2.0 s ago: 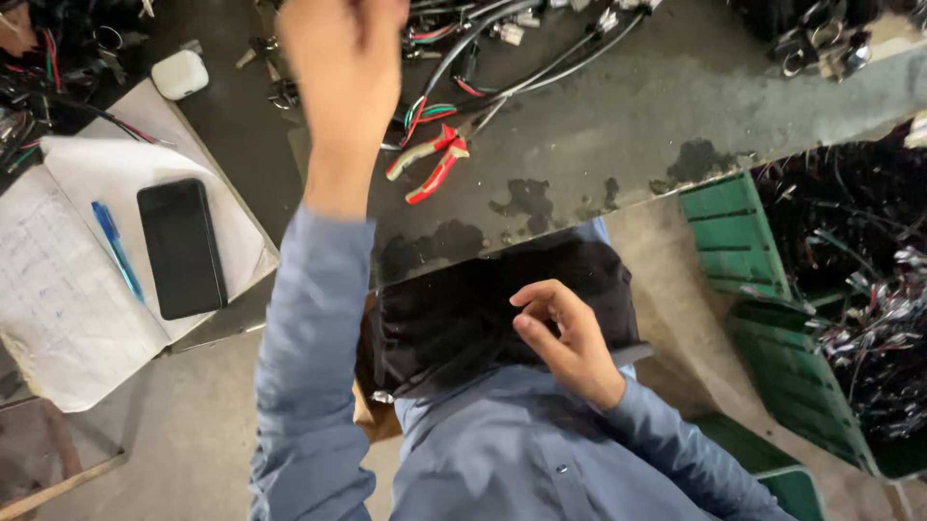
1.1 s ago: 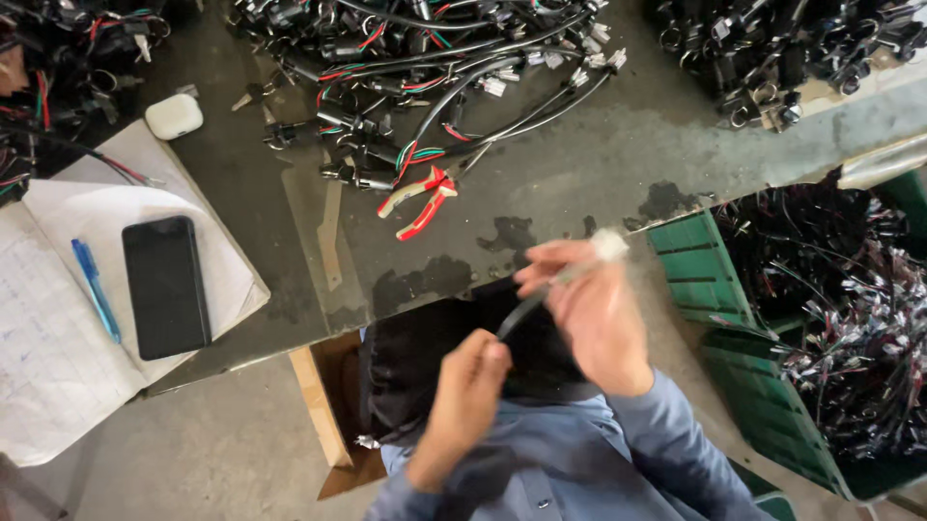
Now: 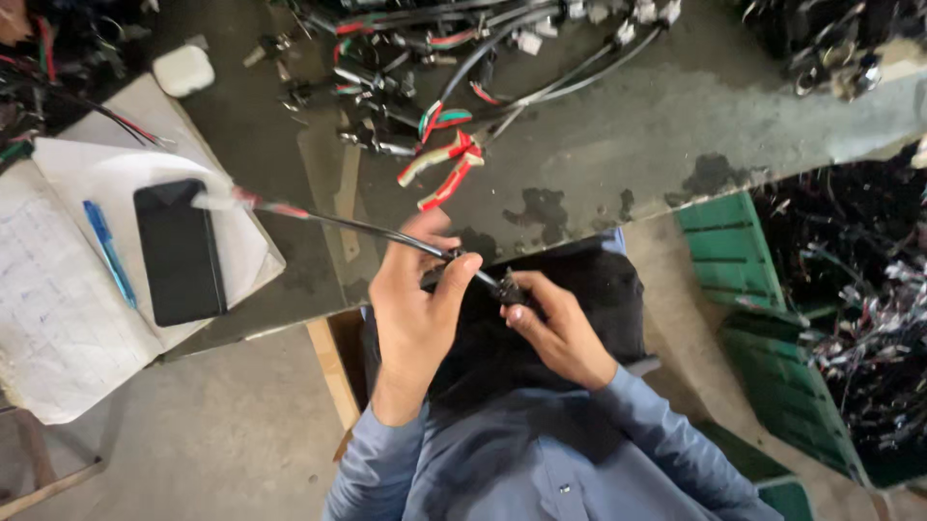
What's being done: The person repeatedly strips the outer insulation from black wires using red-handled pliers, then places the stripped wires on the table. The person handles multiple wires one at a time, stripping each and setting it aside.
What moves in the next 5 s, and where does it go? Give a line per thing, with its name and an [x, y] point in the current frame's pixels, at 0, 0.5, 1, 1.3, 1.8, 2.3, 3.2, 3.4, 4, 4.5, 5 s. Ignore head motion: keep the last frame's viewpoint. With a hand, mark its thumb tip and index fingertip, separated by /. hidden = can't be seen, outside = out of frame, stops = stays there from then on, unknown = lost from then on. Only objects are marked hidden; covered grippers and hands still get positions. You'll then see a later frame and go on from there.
red-handled pliers: [459, 153] [459, 153] [459, 153] [459, 153] [459, 153] [459, 153] [459, 153] [468, 215] [531, 288] [402, 199] [402, 199]
black wire with key switch and white connector: [391, 234] [402, 249] [377, 267] [371, 271] [376, 271] [415, 330] [539, 197] [535, 186] [453, 230] [461, 215] [491, 179]
left hand: [468, 264]/[452, 237] [493, 293]/[474, 256] [489, 303]/[463, 268] [491, 303]/[463, 274] [491, 310]/[469, 279] [508, 323]/[503, 291] [490, 203]/[460, 150] [483, 226]/[465, 207] [546, 300]/[538, 274] [447, 232]/[440, 198] [466, 249]/[401, 176]
right hand: [507, 311]/[502, 286] [512, 317]/[508, 282] [500, 326]/[492, 298] [501, 327]/[503, 291] [498, 317]/[496, 287] [512, 328]/[513, 308] [585, 293]/[571, 279] [573, 282]/[572, 256] [560, 302]/[542, 263] [527, 309]/[523, 286] [541, 289]/[542, 261]

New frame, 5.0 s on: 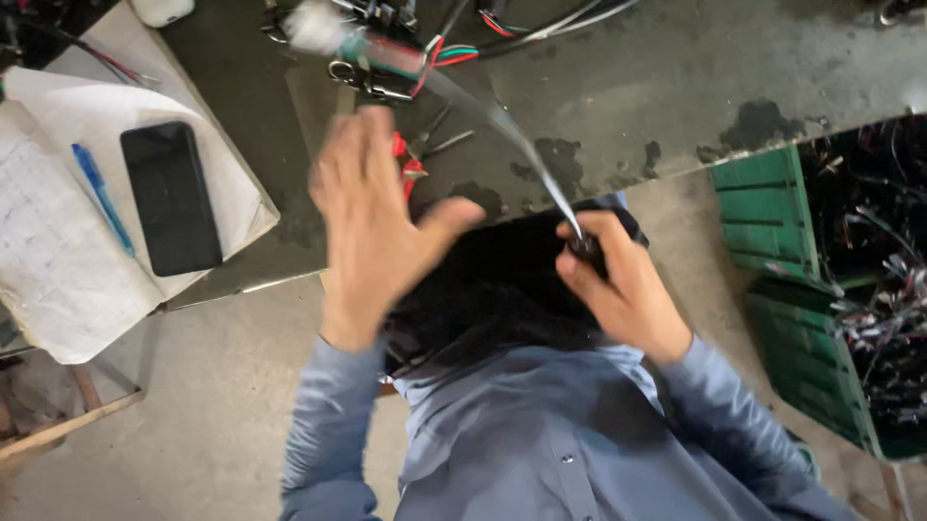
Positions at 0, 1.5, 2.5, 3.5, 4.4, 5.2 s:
red-handled pliers: [408, 158] [516, 283] [517, 274] [501, 251] [491, 72] [491, 72]
black wire with key switch and white connector: [510, 133] [461, 181] [455, 190] [742, 152] hidden hidden
black wire with key switch and white connector: [453, 17] [453, 17] [453, 17] [453, 17] [513, 235] [548, 215]
left hand: [477, 214]/[406, 127] [518, 301]/[509, 276] [536, 286]/[520, 269] [519, 260]/[490, 240] [550, 284]/[551, 273] [517, 264]/[530, 292]
right hand: [558, 259]/[561, 228] [546, 270]/[542, 238] [536, 268]/[547, 240] [650, 206]/[658, 193] [609, 221]/[538, 221] [652, 233]/[592, 199]

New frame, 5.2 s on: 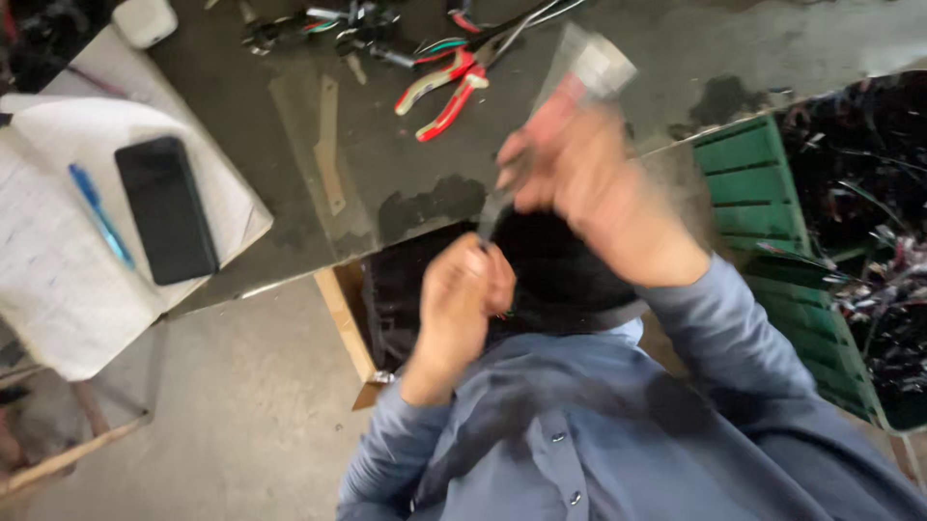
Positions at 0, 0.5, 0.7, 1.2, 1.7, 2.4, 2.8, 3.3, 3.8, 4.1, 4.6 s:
red-handled pliers: [465, 71] [465, 71] [465, 71] [465, 71] [465, 71] [465, 71] [469, 228] [495, 263] [487, 288] [491, 280] [483, 281]
black wire with key switch and white connector: [500, 200] [407, 234] [394, 209] [417, 173] [375, 186] [442, 183] [509, 118] [424, 182] [402, 191] [404, 187] [383, 257]
left hand: [486, 255]/[502, 282] [440, 265]/[457, 272] [397, 247]/[436, 259] [478, 258]/[458, 232] [492, 267]/[482, 239] [513, 262]/[491, 208] [484, 248]/[469, 235] [510, 280]/[498, 264] [496, 300]/[480, 293] [501, 291]/[484, 273] [495, 269]/[479, 252]
right hand: [595, 204]/[541, 182] [496, 285]/[496, 261] [486, 286]/[490, 256] [494, 271]/[490, 239] [493, 272]/[493, 247] [532, 268]/[518, 241] [556, 244]/[550, 213] [522, 263]/[504, 227] [512, 262]/[503, 238] [507, 267]/[508, 236] [519, 314]/[521, 285]

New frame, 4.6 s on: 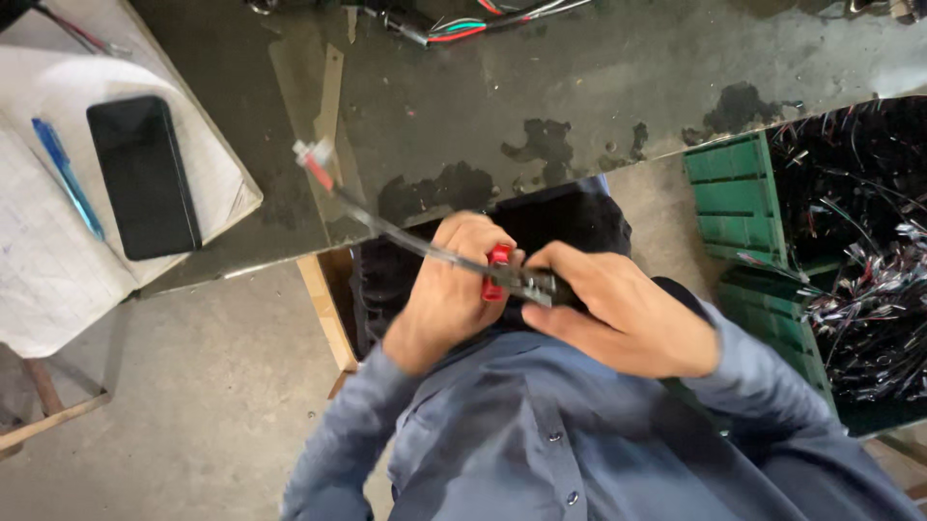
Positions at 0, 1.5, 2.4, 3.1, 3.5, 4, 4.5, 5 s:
red-handled pliers: [500, 274] [459, 86] [459, 86] [459, 86] [459, 86] [459, 86] [459, 86] [499, 296]
black wire with key switch and white connector: [517, 17] [476, 215] [402, 253] [425, 176] [426, 159] [401, 171] [473, 161] [477, 159]
left hand: [514, 262]/[502, 243] [492, 269]/[509, 274] [399, 275]/[439, 279] [481, 250]/[466, 223] [486, 256]/[463, 208] [495, 266]/[504, 238] [526, 253]/[504, 189] [509, 308]/[497, 287]
right hand: [539, 313]/[543, 283] [527, 290]/[502, 262] [494, 269]/[493, 271] [497, 264]/[496, 230] [497, 266]/[497, 230] [505, 265]/[508, 242] [564, 258]/[549, 228] [552, 267]/[543, 230]

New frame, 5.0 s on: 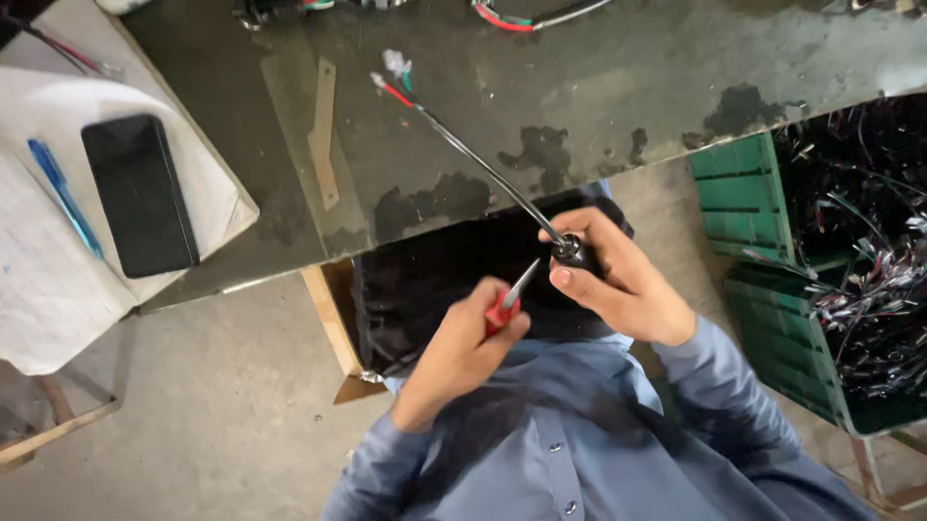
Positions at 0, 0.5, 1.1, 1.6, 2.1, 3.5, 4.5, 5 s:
red-handled pliers: [504, 305] [495, 290] [497, 286] [506, 293] [450, 247] [450, 79] stops
black wire with key switch and white connector: [482, 165] [459, 180] [450, 181] [428, 289] [918, 71] hidden hidden hidden
black wire with key switch and white connector: [562, 17] [562, 17] [562, 17] [562, 17] [562, 17] [575, 168] [469, 206] [420, 192]
left hand: [514, 317]/[502, 295] [508, 302]/[496, 277] [513, 292]/[495, 273] [520, 287]/[508, 264] [470, 264]/[442, 245] [536, 203]/[559, 198] [475, 268]/[499, 283] [477, 254]/[482, 223]
right hand: [558, 278]/[549, 239] [529, 272]/[524, 233] [530, 266]/[534, 231] [558, 338]/[550, 306] [737, 181]/[746, 130] [512, 296]/[508, 265] [533, 302]/[518, 274] [508, 277]/[502, 256]

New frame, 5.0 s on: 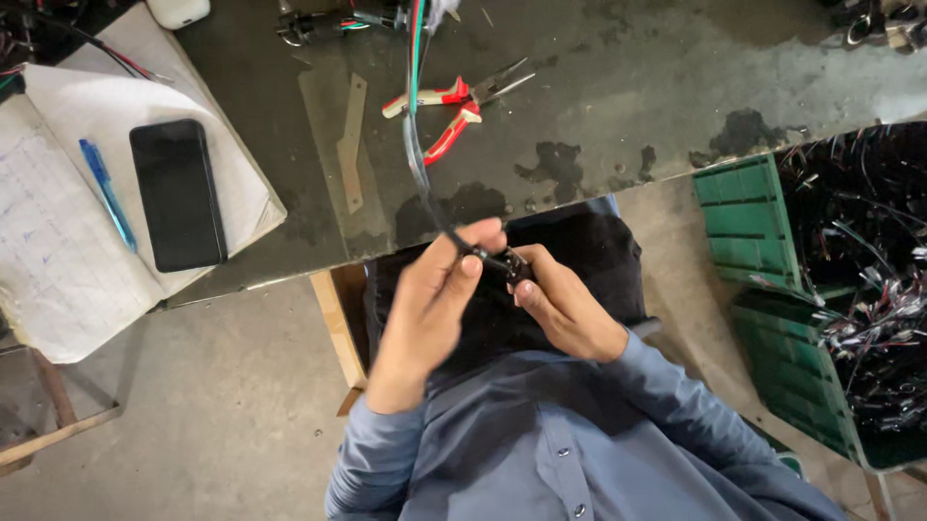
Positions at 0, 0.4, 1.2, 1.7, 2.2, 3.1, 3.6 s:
red-handled pliers: [462, 103] [462, 103] [462, 103] [462, 103] [462, 103] [507, 328] [498, 293]
black wire with key switch and white connector: [432, 205] [396, 204] [413, 195] [388, 260] [426, 249] [482, 203] [445, 204]
left hand: [486, 258]/[491, 231] [491, 275]/[476, 250] [493, 283]/[477, 249] [507, 300]/[505, 274] [506, 308]/[512, 293] [524, 334]/[514, 316] [510, 309]/[498, 286]
right hand: [514, 285]/[508, 266] [501, 298]/[504, 260] [509, 299]/[503, 268] [513, 311]/[513, 286] [517, 310]/[523, 314] [542, 287]/[535, 256] [525, 283]/[518, 243]

